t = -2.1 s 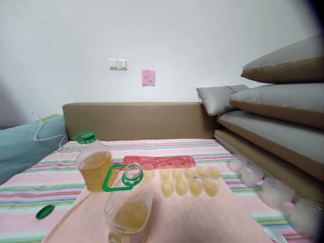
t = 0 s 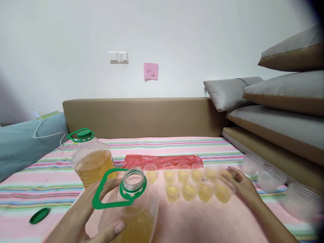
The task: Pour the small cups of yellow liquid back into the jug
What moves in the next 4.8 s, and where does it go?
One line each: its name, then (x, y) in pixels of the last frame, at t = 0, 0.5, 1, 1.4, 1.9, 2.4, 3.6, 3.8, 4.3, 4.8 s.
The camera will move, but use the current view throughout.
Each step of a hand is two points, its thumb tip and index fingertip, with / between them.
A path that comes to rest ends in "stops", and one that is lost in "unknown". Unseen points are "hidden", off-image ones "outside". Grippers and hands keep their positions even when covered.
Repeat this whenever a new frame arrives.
open plastic jug with green handle: hidden (130, 219) (126, 231) (124, 232) (124, 231) (127, 230) (126, 229) (127, 228) (125, 230) (124, 230)
small clear plastic cup: (229, 174) (246, 169) (225, 163) (177, 166) (163, 166) (164, 165) (161, 164) (161, 164) (162, 164) (159, 165)
right hand: (223, 173)/(227, 167) (240, 171)/(246, 168) (219, 168)/(219, 155) (169, 173)/(169, 152) (153, 181)/(154, 154) (154, 182)/(154, 153) (155, 181)/(148, 156) (156, 181)/(146, 157) (156, 182)/(145, 158) (157, 182)/(139, 156)

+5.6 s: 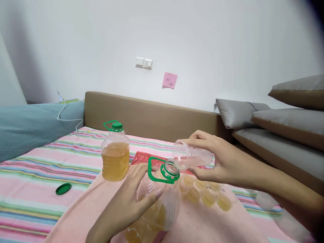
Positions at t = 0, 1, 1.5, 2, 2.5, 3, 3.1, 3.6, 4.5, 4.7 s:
small clear plastic cup: (192, 155) (189, 152) (187, 153) (186, 152) (185, 152) (183, 151) (182, 151) (181, 150) stops
left hand: (158, 188)/(154, 167) (157, 189)/(155, 167) (158, 188)/(155, 165) (158, 188)/(155, 166) (158, 187)/(156, 164) (157, 187)/(152, 164) (157, 187)/(152, 163) stops
right hand: (192, 168)/(174, 147) (183, 168)/(170, 142) (186, 168)/(169, 143) (184, 165)/(170, 142) (189, 161)/(169, 141) (188, 160)/(168, 144) (187, 159)/(167, 144) (188, 159)/(166, 144) (191, 155)/(163, 144) (191, 155)/(162, 144)

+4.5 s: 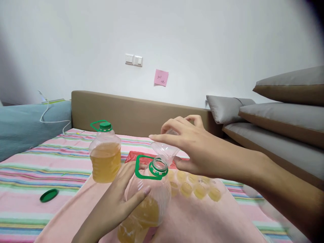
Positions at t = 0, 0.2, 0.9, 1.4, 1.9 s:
small clear plastic cup: (167, 146) (166, 147) (167, 147) (168, 148) (173, 148)
right hand: (178, 152)/(150, 142) (178, 152)/(149, 142) (177, 152)/(151, 136) (177, 152)/(154, 137) (176, 156)/(165, 133)

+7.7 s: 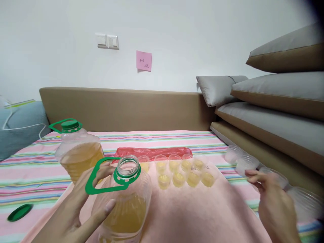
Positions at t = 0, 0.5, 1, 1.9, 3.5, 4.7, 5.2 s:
open plastic jug with green handle: (125, 205) (122, 207) (122, 207) (125, 208) (130, 210) (126, 215) (125, 215)
small clear plastic cup: (208, 177) (208, 177) (208, 177) (209, 179) hidden (156, 153) (148, 154)
left hand: (107, 197)/(108, 167) (106, 191)/(108, 164) (107, 191)/(108, 165) (107, 196)/(112, 165) (141, 182)/(125, 165) (140, 186)/(132, 168) (140, 185)/(131, 166)

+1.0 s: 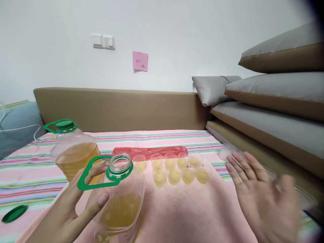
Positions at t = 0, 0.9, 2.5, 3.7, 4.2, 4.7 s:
open plastic jug with green handle: (117, 204) (119, 205) (124, 207) (121, 211) stops
small clear plastic cup: (204, 175) (204, 176) hidden (147, 152) (140, 153) (140, 150)
left hand: (102, 190)/(104, 164) (102, 194)/(107, 164) (134, 180)/(121, 164) (134, 183)/(127, 167) (134, 182)/(126, 165) (134, 183)/(127, 168)

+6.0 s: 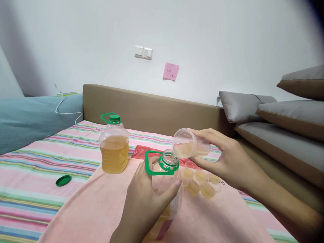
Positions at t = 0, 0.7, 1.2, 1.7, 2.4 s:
small clear plastic cup: (191, 144) (189, 143) (186, 143) (183, 143) (181, 141)
right hand: (192, 153)/(185, 132) (196, 150)/(183, 128) (194, 150)/(181, 127) (192, 146)/(177, 127) (192, 143)/(172, 127)

